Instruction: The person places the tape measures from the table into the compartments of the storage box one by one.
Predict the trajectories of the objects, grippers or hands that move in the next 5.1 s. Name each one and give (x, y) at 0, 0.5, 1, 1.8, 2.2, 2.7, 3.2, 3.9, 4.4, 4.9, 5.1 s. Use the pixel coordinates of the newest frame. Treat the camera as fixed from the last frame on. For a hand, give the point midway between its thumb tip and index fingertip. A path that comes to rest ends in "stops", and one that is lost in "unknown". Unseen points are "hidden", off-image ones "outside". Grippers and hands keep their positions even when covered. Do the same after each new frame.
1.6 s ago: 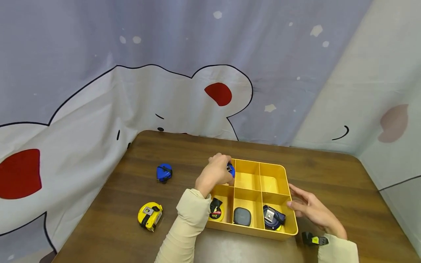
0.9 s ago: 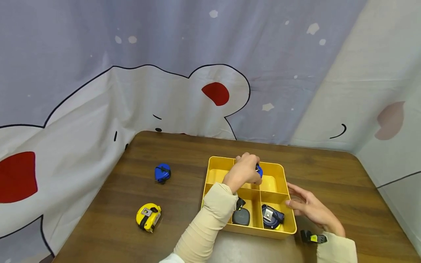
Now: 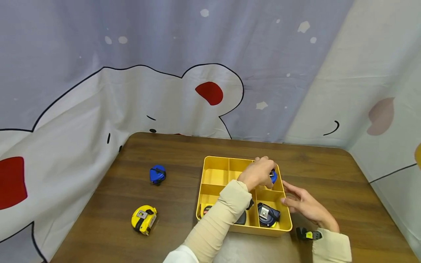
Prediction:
blue tape measure with metal clip: (272, 176) (273, 181) (270, 185) hidden hidden hidden (261, 182) stops
left hand: (271, 179) (271, 182) (266, 185) (266, 183) (267, 182) (269, 184) (251, 172) (193, 161) (170, 170) (167, 173) (165, 175)

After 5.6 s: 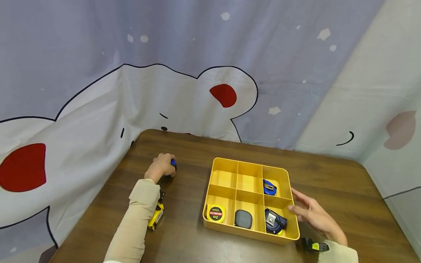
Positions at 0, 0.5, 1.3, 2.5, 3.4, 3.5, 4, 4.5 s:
blue tape measure with black strap: (172, 164) (179, 162) (199, 160) (247, 166) (255, 177) (255, 178) (253, 185) (254, 187)
left hand: (176, 166) (182, 164) (203, 163) (248, 168) (254, 181) (254, 181) (251, 185) (250, 186)

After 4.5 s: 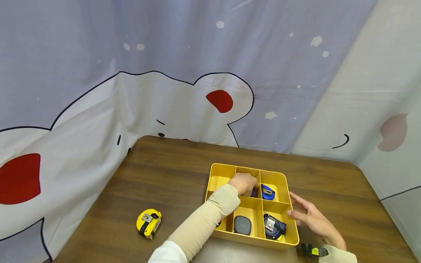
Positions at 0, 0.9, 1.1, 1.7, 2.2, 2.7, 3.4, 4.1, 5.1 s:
yellow tape measure with black strap: (149, 223) (149, 223) (149, 223) (149, 223) (154, 219) (160, 215) (182, 191) (209, 174) (230, 173)
left hand: (248, 191) (231, 187) (213, 189) (165, 204) (159, 218) (162, 214) (184, 192) (212, 174) (230, 176)

